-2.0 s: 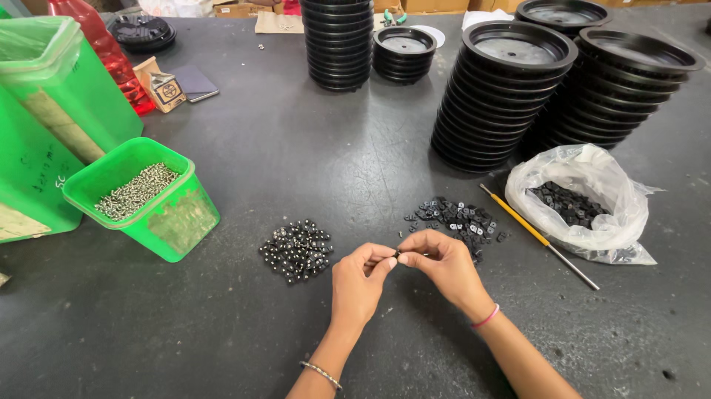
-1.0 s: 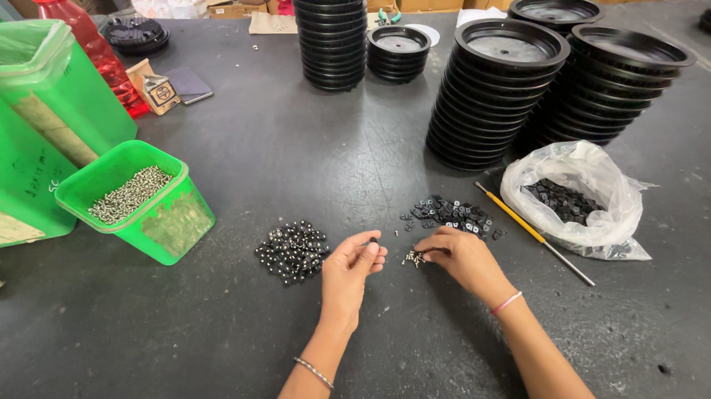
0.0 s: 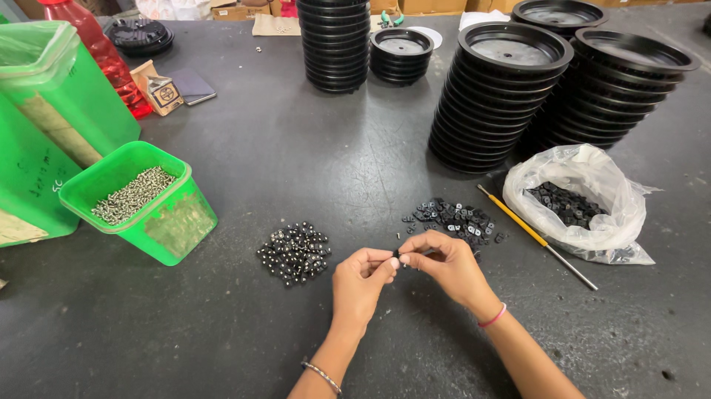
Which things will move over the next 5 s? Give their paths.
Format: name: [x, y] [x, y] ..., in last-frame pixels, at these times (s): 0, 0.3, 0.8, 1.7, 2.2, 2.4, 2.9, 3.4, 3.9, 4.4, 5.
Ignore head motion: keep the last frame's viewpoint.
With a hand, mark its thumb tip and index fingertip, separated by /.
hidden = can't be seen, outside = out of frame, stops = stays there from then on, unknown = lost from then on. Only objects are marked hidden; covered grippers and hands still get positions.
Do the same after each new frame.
small black plastic piece: hidden hidden hidden hidden [398, 254] [394, 250] [389, 249] [389, 251] [395, 254] [398, 250] [379, 243]
left hand: [395, 262]/[393, 257] [397, 264]/[396, 259] [399, 262]/[399, 259] [372, 253]/[368, 243] [393, 258]/[392, 255] [387, 254]/[387, 250] [384, 256]/[385, 250] [386, 257]/[385, 253] [390, 260]/[390, 255] [394, 256]/[394, 248] [379, 251]/[382, 239]
right hand: [408, 259]/[405, 252] [407, 261]/[405, 255] [407, 262]/[402, 256] [433, 238]/[436, 232] [424, 247]/[417, 237] [421, 256]/[415, 247] [417, 257]/[416, 249] [408, 254]/[404, 247] [402, 258]/[402, 252] [409, 253]/[402, 247] [408, 267]/[405, 262]

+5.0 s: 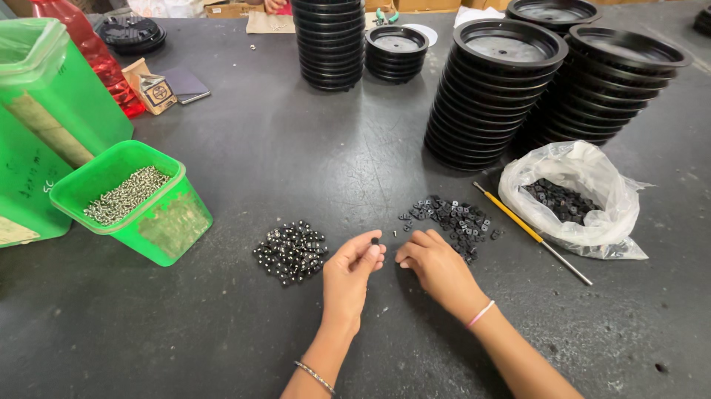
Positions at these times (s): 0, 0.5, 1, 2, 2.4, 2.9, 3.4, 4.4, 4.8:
small black plastic piece: [375, 241] [390, 247] [394, 251] hidden hidden hidden hidden hidden hidden
left hand: [375, 249]/[379, 237] [390, 256]/[388, 251] [392, 259]/[391, 256] [299, 243]/[299, 241] [344, 243]/[341, 237] [383, 255]/[384, 248] [376, 256]/[375, 242] [387, 258]/[386, 254] [389, 259]/[389, 253]
right hand: [405, 264]/[401, 259] [402, 253]/[399, 247] [403, 255]/[395, 243] [438, 226]/[433, 213] [429, 233]/[426, 226] [397, 259]/[395, 250] [402, 262]/[402, 248] [399, 257]/[399, 248] [404, 257]/[401, 243]

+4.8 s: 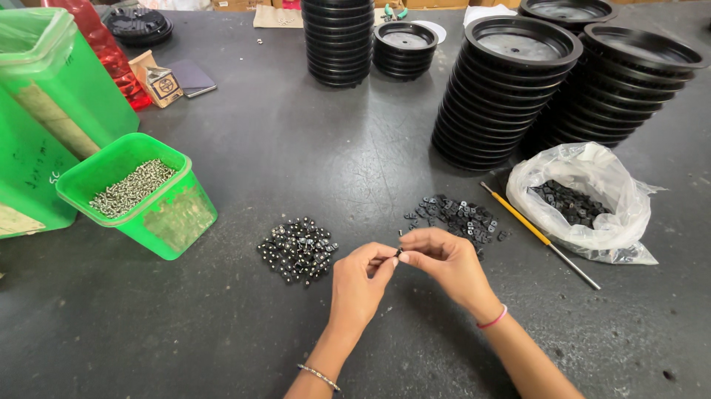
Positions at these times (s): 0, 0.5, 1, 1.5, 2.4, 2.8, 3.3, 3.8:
small black plastic piece: [398, 253] [395, 244] [385, 243] [394, 246] [382, 241] [384, 244] [398, 251] [401, 254]
tiny silver screw: hidden hidden hidden [397, 246] [445, 263] [442, 265] [403, 252] hidden
left hand: [394, 258]/[393, 252] [390, 250]/[391, 243] [385, 249]/[387, 239] [392, 253]/[392, 248] [381, 248]/[379, 244] [384, 251]/[382, 247] [395, 258]/[393, 252] [400, 263]/[399, 256]
right hand: [408, 256]/[405, 242] [412, 253]/[408, 238] [407, 259]/[409, 253] [406, 249]/[404, 243] [453, 261]/[449, 251] [450, 264]/[446, 261] [413, 255]/[411, 248] [412, 256]/[412, 250]

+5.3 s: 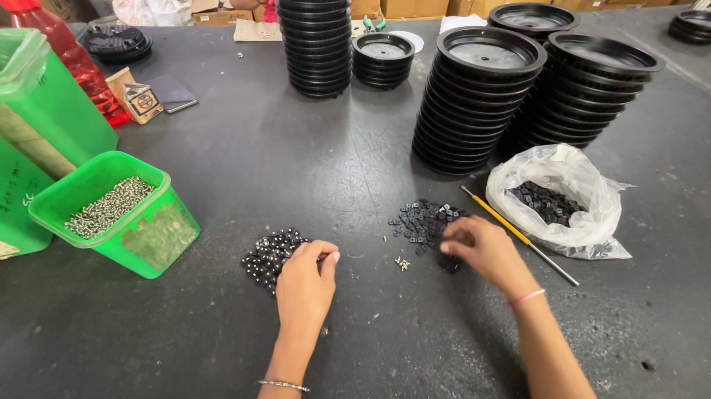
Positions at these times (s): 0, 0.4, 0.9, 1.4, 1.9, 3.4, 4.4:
left hand: [335, 254]/[330, 252] [341, 258]/[337, 254] [363, 263]/[360, 260] [381, 268]/[377, 260] [373, 265]/[372, 255] [385, 269]/[386, 262] [378, 264]/[378, 256]
right hand: [445, 250]/[449, 237] [436, 243]/[438, 232] [419, 247]/[420, 241] [404, 260]/[401, 250] [411, 265]/[408, 258] [397, 263]/[390, 259] [405, 258]/[404, 249]

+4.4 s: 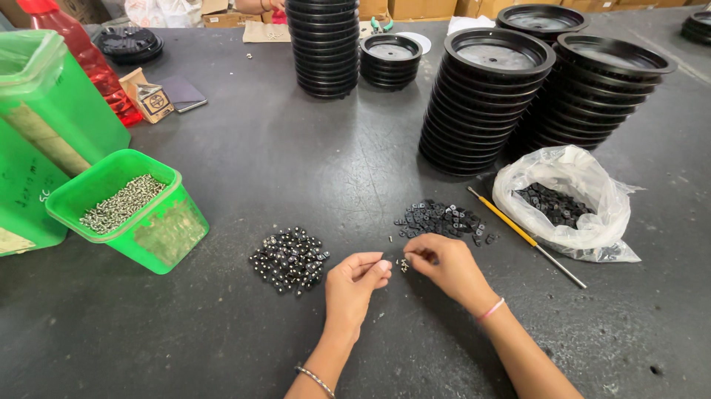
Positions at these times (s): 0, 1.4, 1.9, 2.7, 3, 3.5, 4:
small black plastic piece: [383, 257] [349, 245] hidden hidden hidden hidden hidden
left hand: [383, 264]/[384, 256] [342, 251]/[341, 245] [317, 248]/[311, 247] [376, 258]/[372, 254] [378, 261]/[378, 254] [381, 263]/[379, 257] [386, 265]/[384, 259]
right hand: [410, 258]/[409, 250] [433, 236]/[429, 226] [433, 249]/[432, 240] [408, 265]/[401, 256] [408, 260]/[406, 255] [409, 252]/[401, 246] [399, 263]/[396, 258]

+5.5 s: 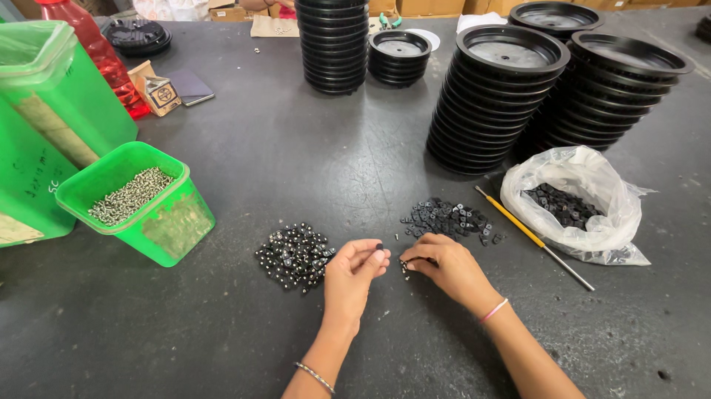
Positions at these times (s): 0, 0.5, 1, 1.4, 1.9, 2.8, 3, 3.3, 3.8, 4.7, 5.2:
small black plastic piece: [380, 246] [387, 253] [393, 257] [397, 261] [359, 240] hidden hidden hidden hidden hidden hidden
small black plastic piece: hidden hidden hidden hidden hidden [397, 257] [393, 254] [381, 249] [385, 253] [395, 258] [401, 254]
tiny silver screw: hidden [404, 243] [396, 258] [399, 261] hidden hidden hidden hidden hidden hidden hidden
left hand: [380, 254]/[381, 245] [386, 260]/[386, 254] [393, 263]/[391, 257] [393, 267]/[392, 263] [351, 245]/[350, 239] [393, 265]/[384, 251] [385, 257]/[380, 253] [378, 252]/[374, 251] [385, 259]/[383, 254] [392, 264]/[392, 259] [396, 261]/[397, 253]
right hand: [410, 266]/[406, 258] [416, 250]/[408, 240] [404, 260]/[401, 255] [405, 264]/[399, 257] [432, 240]/[426, 228] [409, 258]/[406, 251] [410, 261]/[408, 250] [412, 278]/[411, 269] [414, 257]/[412, 252] [406, 262]/[402, 256] [412, 258]/[404, 251]

